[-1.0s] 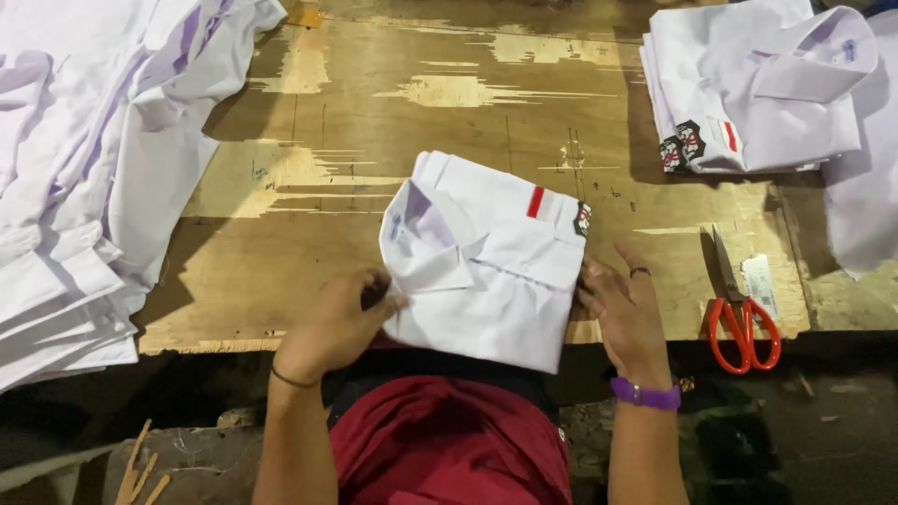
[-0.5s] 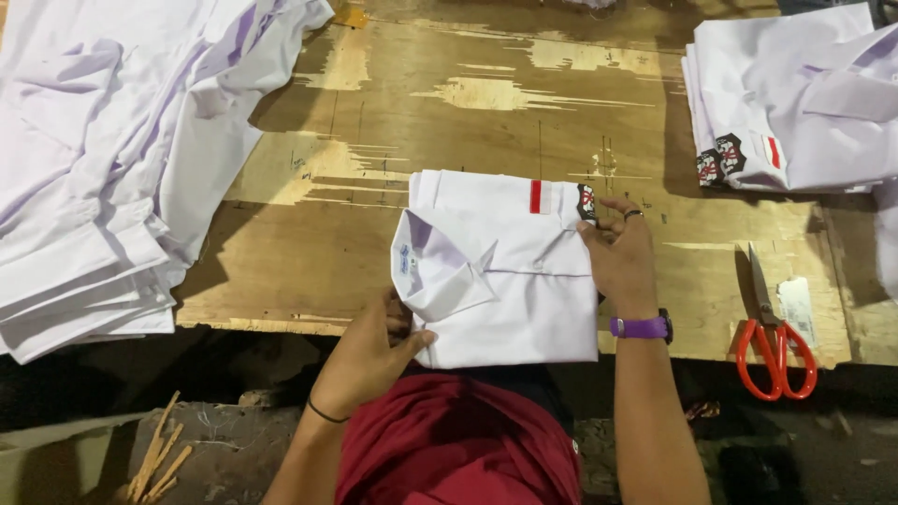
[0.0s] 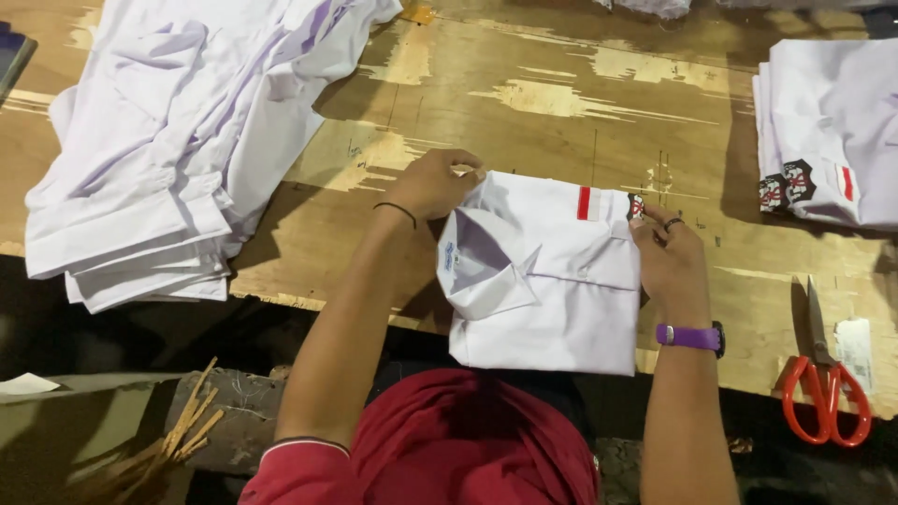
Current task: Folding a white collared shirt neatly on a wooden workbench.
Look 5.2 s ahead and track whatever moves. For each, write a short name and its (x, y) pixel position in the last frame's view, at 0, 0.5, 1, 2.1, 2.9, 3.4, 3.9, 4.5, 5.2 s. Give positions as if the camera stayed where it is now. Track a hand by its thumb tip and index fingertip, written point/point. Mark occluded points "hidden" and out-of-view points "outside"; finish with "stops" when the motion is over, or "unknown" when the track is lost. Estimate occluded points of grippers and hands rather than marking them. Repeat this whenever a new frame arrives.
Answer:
folded white collared shirt: (543, 272) (542, 276) (534, 274) (533, 263) (537, 249) (527, 259) (528, 269) (527, 276) (529, 276)
left hand: (479, 179)/(482, 168) (483, 196)/(475, 194) (465, 190)/(451, 169) (592, 359)/(585, 282) (491, 351)/(493, 328) (434, 347)/(425, 316) (432, 337)/(428, 337) (428, 333)/(435, 354) (438, 345)/(421, 345)
right hand: (636, 224)/(639, 210) (630, 221)/(639, 213) (608, 222)/(618, 227) (591, 251)/(607, 223) (653, 313)/(661, 263) (610, 363)/(617, 337) (613, 372)/(620, 374) (610, 362)/(609, 372) (599, 380)/(634, 361)

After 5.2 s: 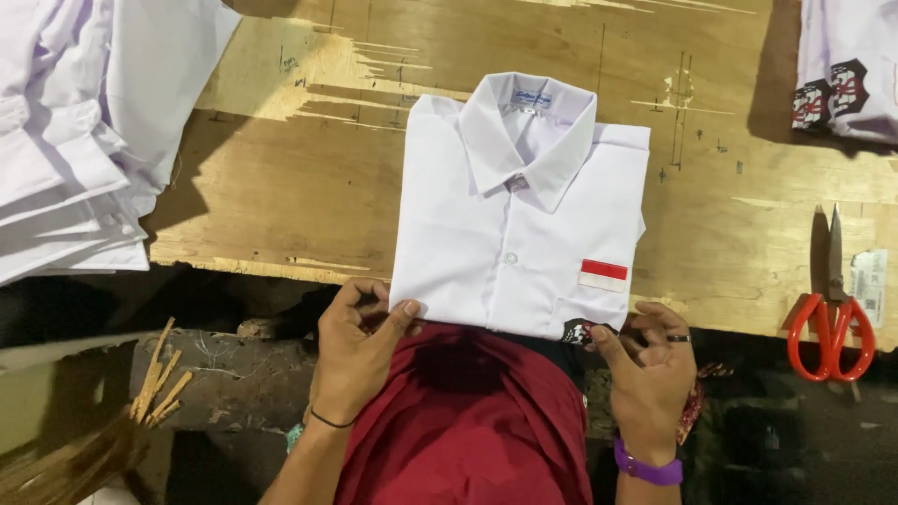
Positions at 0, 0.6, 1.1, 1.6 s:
left hand: (413, 302)/(393, 301) (406, 315)/(425, 325) (402, 314)/(442, 328) (407, 303)/(425, 326)

